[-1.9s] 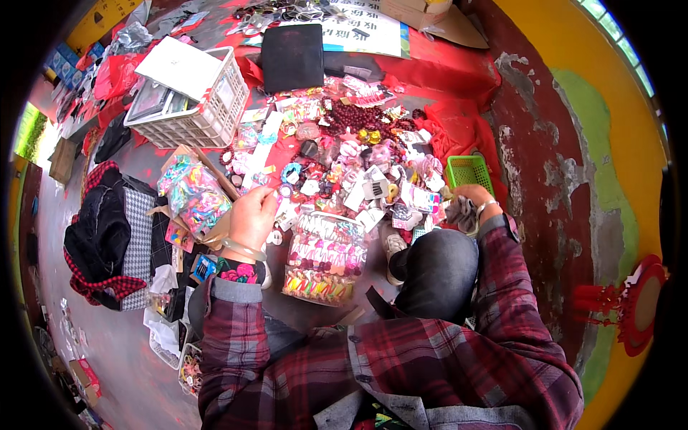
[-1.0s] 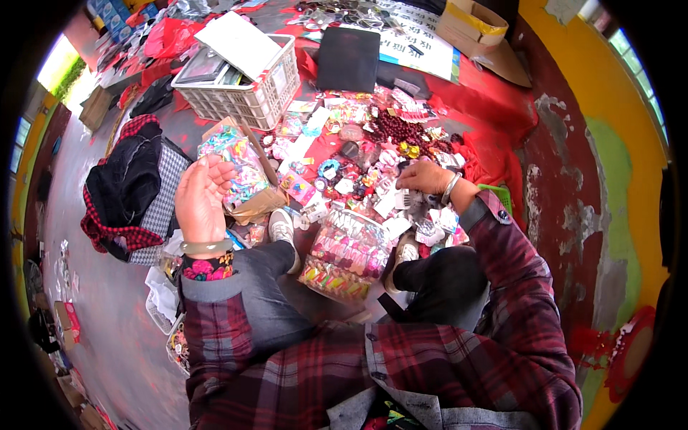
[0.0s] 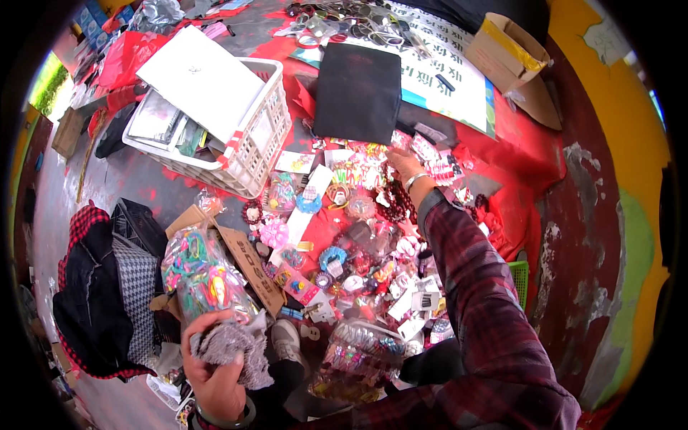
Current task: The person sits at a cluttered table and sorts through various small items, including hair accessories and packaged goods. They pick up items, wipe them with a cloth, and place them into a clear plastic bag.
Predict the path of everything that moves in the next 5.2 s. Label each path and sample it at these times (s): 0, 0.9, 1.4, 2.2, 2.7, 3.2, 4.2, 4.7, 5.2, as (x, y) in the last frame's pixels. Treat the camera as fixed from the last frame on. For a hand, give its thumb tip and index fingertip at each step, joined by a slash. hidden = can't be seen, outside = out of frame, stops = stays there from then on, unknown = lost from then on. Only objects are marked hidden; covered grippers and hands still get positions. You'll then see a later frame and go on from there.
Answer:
grey wiping cloth: (232, 348) (209, 314) (217, 315) (233, 317) (232, 320) (243, 303) (238, 312) (230, 333) (249, 312)
flat black pad: (357, 92) (355, 94) (344, 62) (531, 114) stops
pack of yellow and pink hair clips: hidden hidden hidden (368, 152) (349, 224) (358, 254) stops
clear bag of pale pink hair clips: hidden hidden hidden hidden (366, 159) (366, 159) (385, 171) (341, 301) (351, 310)
pack of green, yellow and red hair clips: (360, 174) (360, 174) (360, 174) (360, 174) (360, 174) (360, 174) (360, 174) (360, 174) (346, 177)
left hand: (235, 362)/(214, 316) (212, 317)/(198, 293) (196, 312)/(199, 287) (238, 315)/(211, 285) (237, 325)/(211, 290) (246, 304)/(234, 286) (240, 311)/(226, 286) (228, 340)/(206, 299) (257, 314)/(243, 287)
right hand: (385, 152)/(388, 150) (385, 124)/(398, 127) (378, 68)/(385, 67) (370, 154)/(375, 161) (381, 188)/(379, 195) (399, 160)/(404, 143) (394, 190)/(402, 177) (369, 256)/(367, 244) (351, 191)/(359, 173)

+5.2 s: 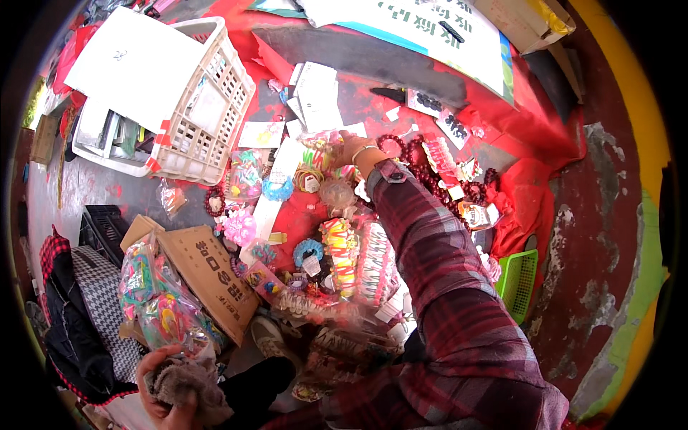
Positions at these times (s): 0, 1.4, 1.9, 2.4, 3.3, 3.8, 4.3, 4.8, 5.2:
grey wiping cloth: (185, 387) (172, 382) outside outside outside (354, 425) (473, 428) (484, 417) (463, 429)
pack of green, yellow and red hair clips: (326, 150) (406, 270) stops
long white card of hair clips: (273, 193) (273, 193) (273, 193) (273, 193) (273, 193) (273, 193) (273, 193) (315, 256) (296, 266)
pink and white accessory cards: (320, 112) (312, 125) (286, 185) (290, 340) (459, 305) (457, 296) stops
left hand: (192, 393)/(177, 350) (171, 387)/(166, 350) outside/(186, 412) outside outside (350, 429)/(365, 418) (308, 320)/(304, 306) (328, 267)/(324, 239) (312, 269)/(304, 269)
right hand: (335, 164)/(345, 140) (311, 142)/(321, 139) (319, 177)/(314, 169) (336, 362)/(360, 392) (445, 343)/(450, 330) outside/(352, 419) (506, 422)/(511, 411) (517, 413)/(519, 387) (500, 425)/(495, 400)

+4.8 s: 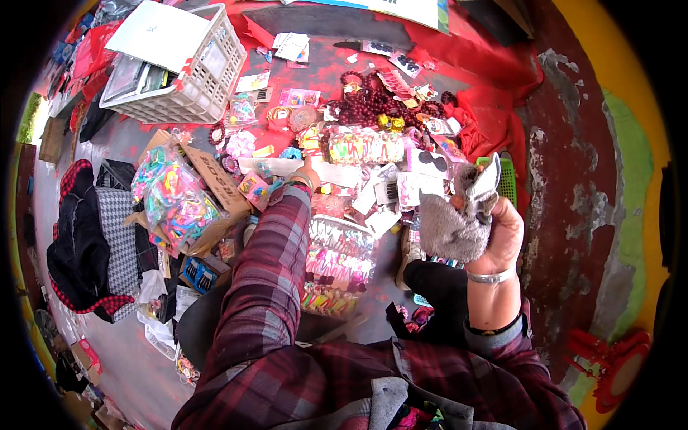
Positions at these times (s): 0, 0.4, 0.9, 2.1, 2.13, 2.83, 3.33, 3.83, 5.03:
grey wiping cloth: (458, 218) (435, 227) (441, 224) (443, 217) (443, 221) (394, 277) (388, 268) (457, 218) (424, 288)
long white card of hair clips: (301, 170) (286, 186) (309, 170) (298, 134) (297, 132) (297, 180) (326, 150) (462, 162) (457, 141)
left hand: (311, 175)/(308, 155) (300, 186)/(294, 189) (300, 159)/(300, 171) (309, 169)/(314, 138) (312, 168)/(318, 133) (305, 233)/(323, 173) (350, 226)/(359, 189) (272, 193)/(278, 187) (304, 192)/(306, 193)
right hand: (495, 204)/(476, 168) (476, 209)/(451, 174) (473, 217)/(447, 173) (472, 178)/(461, 178) (473, 172)/(462, 179) (364, 254)/(361, 251) (369, 240)/(361, 231) (463, 193)/(466, 190) (417, 257)/(407, 259)

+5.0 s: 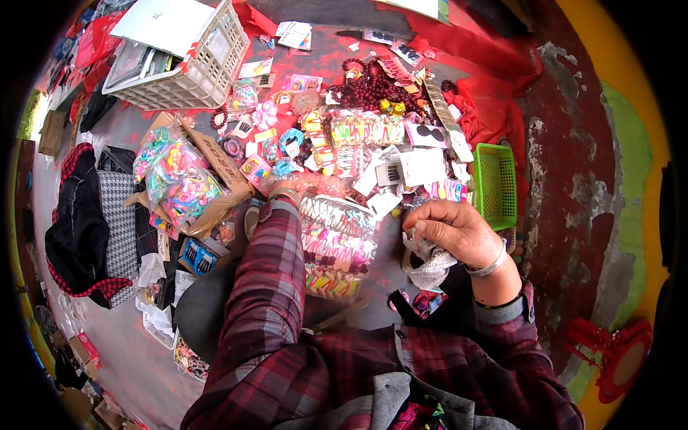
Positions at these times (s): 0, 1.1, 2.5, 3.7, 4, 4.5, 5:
grey wiping cloth: (428, 259) (387, 262) (400, 174) (420, 162) (426, 185) (313, 300) (311, 246)
clear bag of pale pink hair clips: (317, 187) (324, 158) (316, 189) (314, 220) (326, 223) (323, 212) (343, 232)
left hand: (299, 179)/(302, 181) (320, 187)/(336, 173) (297, 194)/(306, 179) (294, 231)/(296, 214) (315, 230)/(320, 215) (301, 225)/(319, 193) (309, 224)/(326, 189)
right hand: (419, 227)/(409, 230) (364, 221)/(341, 187) (437, 133)/(422, 132) (445, 145)/(442, 140) (462, 129)/(444, 126) (358, 299)/(342, 253) (329, 243)/(322, 190)

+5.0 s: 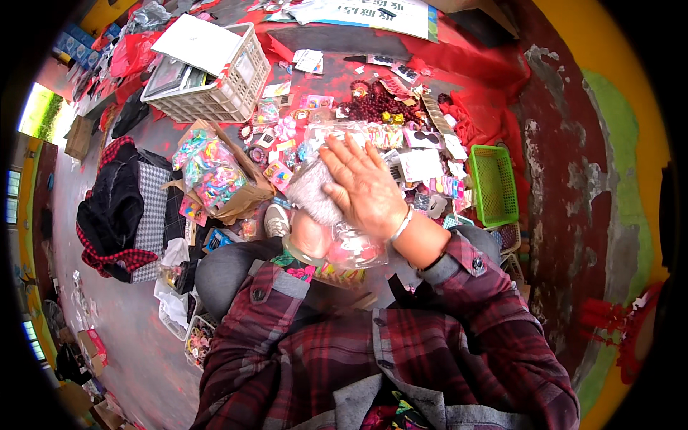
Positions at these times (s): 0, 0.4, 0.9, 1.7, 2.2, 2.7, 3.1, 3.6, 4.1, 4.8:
grey wiping cloth: (317, 189) (342, 144) (409, 140) (378, 176) (381, 190) (370, 200) (368, 192) (373, 183) (376, 179) (451, 114)
clear bag of pale pink hair clips: (346, 199) (366, 213) (345, 194) (354, 202) (351, 200) (350, 200) (351, 200) (356, 202) (351, 208) (346, 207)
left hand: (318, 181)/(332, 162) (353, 212)/(364, 195) (328, 194)/(333, 171) (347, 191)/(343, 165) (344, 190)/(338, 163) (345, 192)/(347, 167) (345, 187)/(346, 162) (349, 189)/(348, 167) (350, 189)/(352, 165) (327, 178)/(340, 172)
right hand: (330, 188)/(325, 149) (370, 146)/(371, 144) (418, 119)/(396, 113) (380, 156)/(365, 144) (375, 166)/(353, 147) (356, 168)/(355, 159) (356, 161)/(354, 149) (363, 149)/(364, 146) (377, 143)/(373, 141) (473, 101)/(464, 92)

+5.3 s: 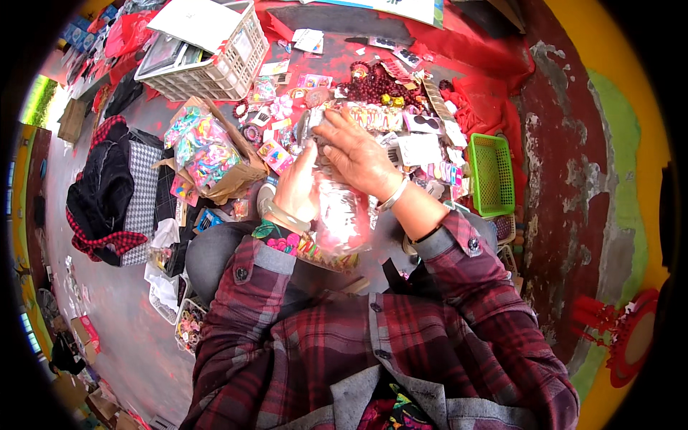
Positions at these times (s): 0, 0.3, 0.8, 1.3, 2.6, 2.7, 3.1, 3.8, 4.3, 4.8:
grey wiping cloth: (326, 131) (292, 150) (328, 122) (288, 153) (366, 169) (380, 143) (304, 144) (327, 169) (302, 153) (379, 206)
clear bag of pale pink hair clips: (341, 188) (302, 160) (345, 186) (306, 156) (285, 140) (276, 136) (275, 126) (259, 136) (258, 118) (264, 119)
left hand: (309, 141)/(327, 138) (255, 129)/(282, 122) (310, 148)/(326, 150) (269, 136)/(291, 124) (270, 138)/(286, 118) (268, 139)/(281, 119) (282, 136)/(298, 121) (238, 129)/(256, 112) (278, 140)/(290, 128) (268, 132)/(284, 117)
right hand: (326, 151)/(319, 128) (308, 218)/(282, 198) (338, 136)/(332, 115) (314, 216)/(288, 188) (355, 138)/(346, 125) (389, 118)/(377, 95) (312, 165)/(299, 127) (341, 189)/(318, 179) (307, 177)/(303, 160) (356, 138)/(350, 121)

